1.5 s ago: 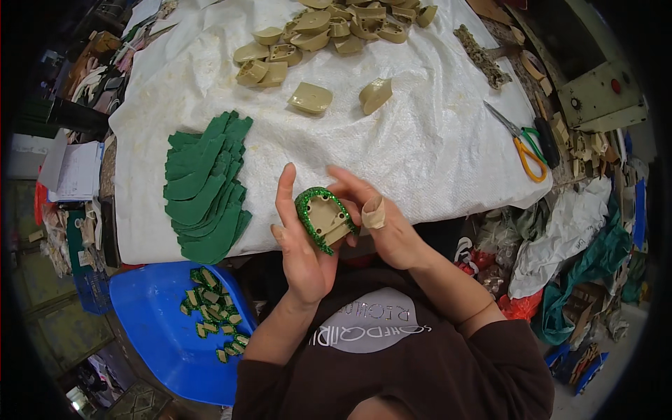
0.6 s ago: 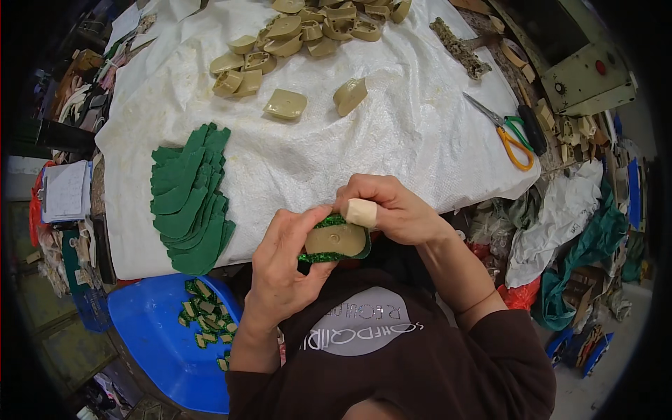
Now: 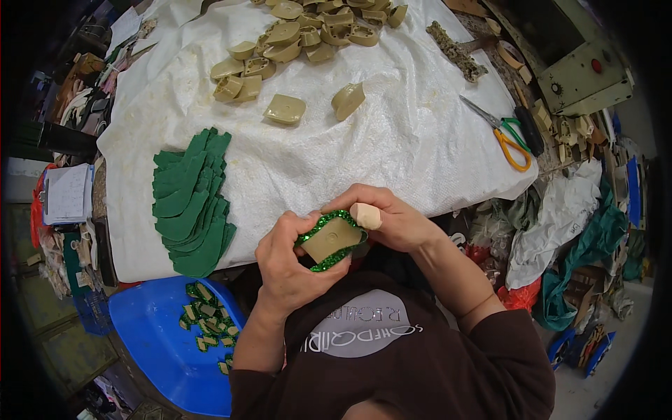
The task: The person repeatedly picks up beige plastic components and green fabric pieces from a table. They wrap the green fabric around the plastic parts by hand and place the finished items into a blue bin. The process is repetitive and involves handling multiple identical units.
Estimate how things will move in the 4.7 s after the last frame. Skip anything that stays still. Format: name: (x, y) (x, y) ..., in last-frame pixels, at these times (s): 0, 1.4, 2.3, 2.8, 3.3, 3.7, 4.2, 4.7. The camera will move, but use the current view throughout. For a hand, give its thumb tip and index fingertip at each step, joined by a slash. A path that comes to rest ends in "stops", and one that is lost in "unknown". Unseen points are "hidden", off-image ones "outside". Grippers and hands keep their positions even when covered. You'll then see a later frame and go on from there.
beige plastic heel wrapped in green glitter fabric: (331, 240) (323, 227) hidden hidden hidden hidden hidden hidden
beige plastic heel: (348, 100) (348, 100) (348, 100) (348, 100) (347, 104) (320, 147) (357, 178) (328, 223)
curved green fabric strip: hidden hidden (187, 192) (208, 179) (261, 201) (261, 205) (271, 205) (292, 212)
left hand: (346, 250)/(313, 224) (336, 226)/(301, 227) (199, 250)/(182, 231) (228, 248)/(208, 215) (251, 210)/(254, 179) (242, 215)/(257, 184) (254, 214)/(274, 187) (282, 222)/(308, 187)
right hand: (353, 205)/(328, 214) (324, 238)/(310, 201) (218, 173)/(203, 174) (241, 165)/(222, 169) (375, 103)/(362, 84) (341, 161)/(318, 154) (362, 190)/(352, 156) (337, 212)/(330, 206)

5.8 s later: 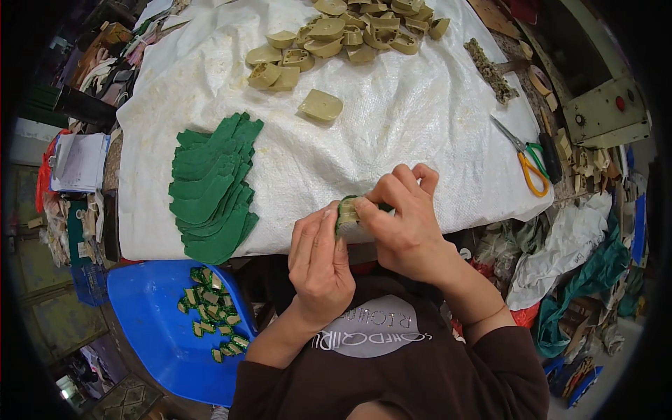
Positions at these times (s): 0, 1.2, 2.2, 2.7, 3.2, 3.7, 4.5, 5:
beige plastic heel: (354, 217) (325, 229) (349, 235) (361, 231) (359, 222) (366, 224) (370, 245) (350, 234)
curved green fabric strip: (344, 205) (332, 199) (349, 219) (361, 221) (371, 216) (364, 208) (358, 223) (337, 213)
left hand: (338, 230)/(339, 208) (325, 240)/(321, 244) (347, 244)/(342, 244) (358, 241)/(348, 237) (363, 231)/(348, 224) (371, 249)/(364, 238) (333, 244)/(344, 179) (322, 221)/(321, 179)
right hand: (373, 227)/(356, 212) (375, 224)/(370, 199) (386, 223)/(362, 205) (367, 226)/(348, 193) (371, 228)/(373, 214) (380, 237)/(364, 183) (364, 209)/(340, 210) (359, 238)/(331, 207)

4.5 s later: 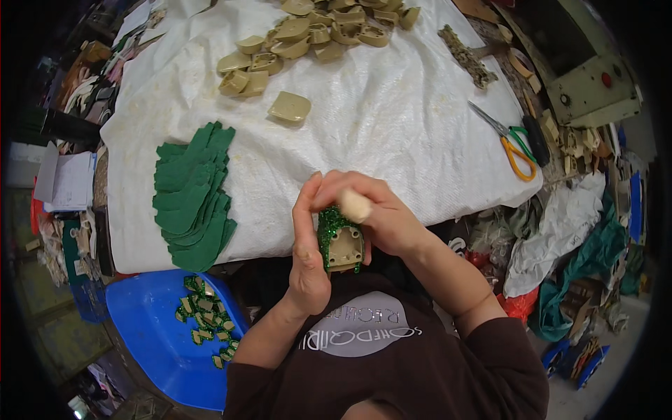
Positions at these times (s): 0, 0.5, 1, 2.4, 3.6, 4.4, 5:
beige plastic heel: (342, 244) (322, 235) (314, 226) (337, 233) (199, 286) hidden hidden
curved green fabric strip: (331, 223) (311, 213) (301, 206) (333, 212) (199, 275) hidden hidden
curved green fabric strip: hidden hidden hidden hidden hidden (238, 153) (335, 130)
curved green fabric strip: hidden hidden hidden hidden hidden (213, 161) (188, 208)
left hand: (302, 246)/(316, 179) (294, 222)/(294, 181) (275, 224)/(289, 179) (351, 237)/(322, 221) (213, 282)/(185, 281) (232, 251)/(198, 223) (168, 221)/(162, 204)
right hand: (334, 208)/(313, 210) (333, 237)/(303, 208) (326, 225)/(313, 190) (348, 204)/(328, 204) (259, 208)/(232, 188) (273, 173)/(262, 160) (319, 138)/(313, 122)

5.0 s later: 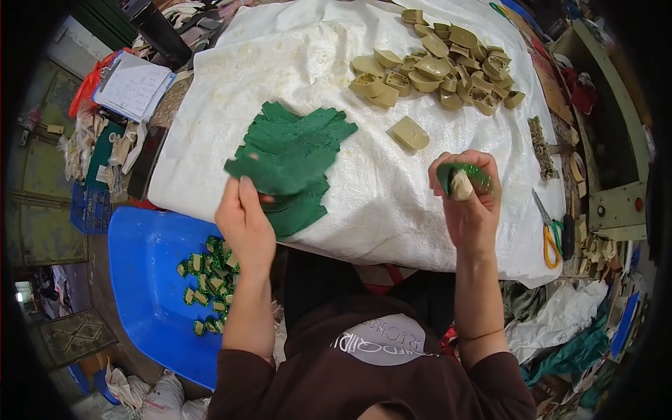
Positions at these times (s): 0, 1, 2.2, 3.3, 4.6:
beige plastic heel: (410, 133) (421, 149) (422, 241) (425, 245) (427, 247)
curved green fabric strip: (466, 176) (367, 192) (393, 229) (412, 241) (421, 234)
left hand: (254, 178)/(250, 158) (345, 199)/(367, 181) (392, 244)/(406, 214) (421, 242)/(415, 234) (419, 259)/(423, 262)
right hand: (452, 176)/(451, 161) (436, 158)/(424, 130) (419, 240)/(440, 226) (419, 256)/(418, 242) (447, 251)/(429, 234)

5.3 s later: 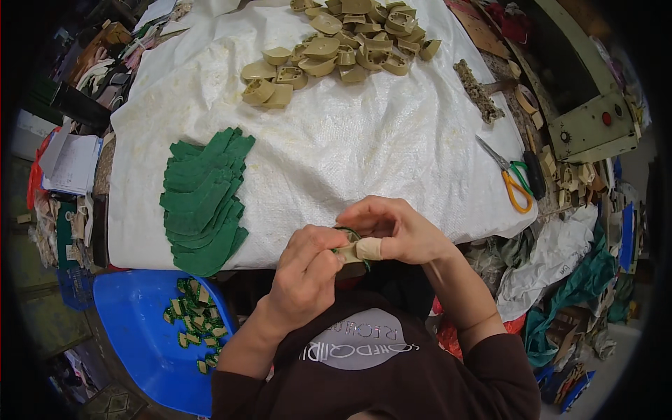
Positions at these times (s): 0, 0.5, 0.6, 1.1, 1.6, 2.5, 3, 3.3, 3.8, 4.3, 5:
beige plastic heel: (349, 249) (346, 230) (345, 226) (351, 235) (343, 246) (332, 244) (331, 235) (338, 239) (342, 246) (350, 241) (348, 234)
curved green fabric strip: (346, 233) (350, 224) (350, 221) (346, 219) (328, 233) (325, 226) (324, 229) (328, 225) (337, 261) (346, 222) (349, 212)
left hand: (339, 257)/(333, 263) (348, 238)/(336, 231) (345, 235)/(333, 226) (347, 248)/(344, 245) (330, 244)/(335, 198) (311, 237)/(312, 200) (334, 276)/(300, 198) (352, 261)/(327, 218) (345, 262)/(334, 225) (362, 244)/(338, 230) (362, 240)/(330, 228)
right hand: (357, 251)/(338, 216) (355, 229)/(353, 217) (357, 232)/(353, 217) (366, 240)/(348, 202) (345, 274)/(353, 214) (344, 252)/(324, 223) (341, 240)/(343, 194) (361, 237)/(344, 211) (350, 224)/(345, 227) (360, 215)/(340, 212) (355, 234)/(339, 201)

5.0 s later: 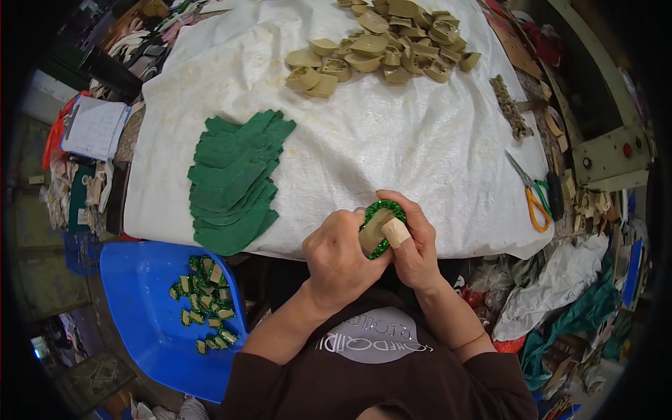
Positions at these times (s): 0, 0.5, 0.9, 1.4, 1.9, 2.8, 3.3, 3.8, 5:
beige plastic heel: (379, 229) (329, 238) (198, 286) hidden hidden hidden hidden hidden hidden
beige plastic heel: hidden hidden hidden hidden hidden (400, 111) (411, 155) (462, 165) (373, 242)
curved green fabric strip: (383, 208) (336, 219) (194, 278) hidden hidden hidden hidden hidden hidden
curved green fabric strip: hidden hidden hidden (232, 160) (315, 109) (311, 203) (323, 202) (327, 204) (346, 233)
left hand: (391, 237)/(364, 220) (350, 247)/(316, 223) (205, 285)/(184, 284) (223, 246)/(218, 230) (258, 232)/(242, 191) (313, 208)/(330, 184) (309, 204)/(335, 185) (313, 209)/(337, 194) (336, 242)/(358, 211)
right hand: (385, 230)/(374, 196) (359, 222)/(340, 196) (275, 199)/(258, 180) (260, 183)/(253, 179) (342, 146)/(337, 134) (404, 124)/(407, 106) (423, 169)/(397, 132) (456, 181)/(467, 151) (379, 235)/(385, 228)

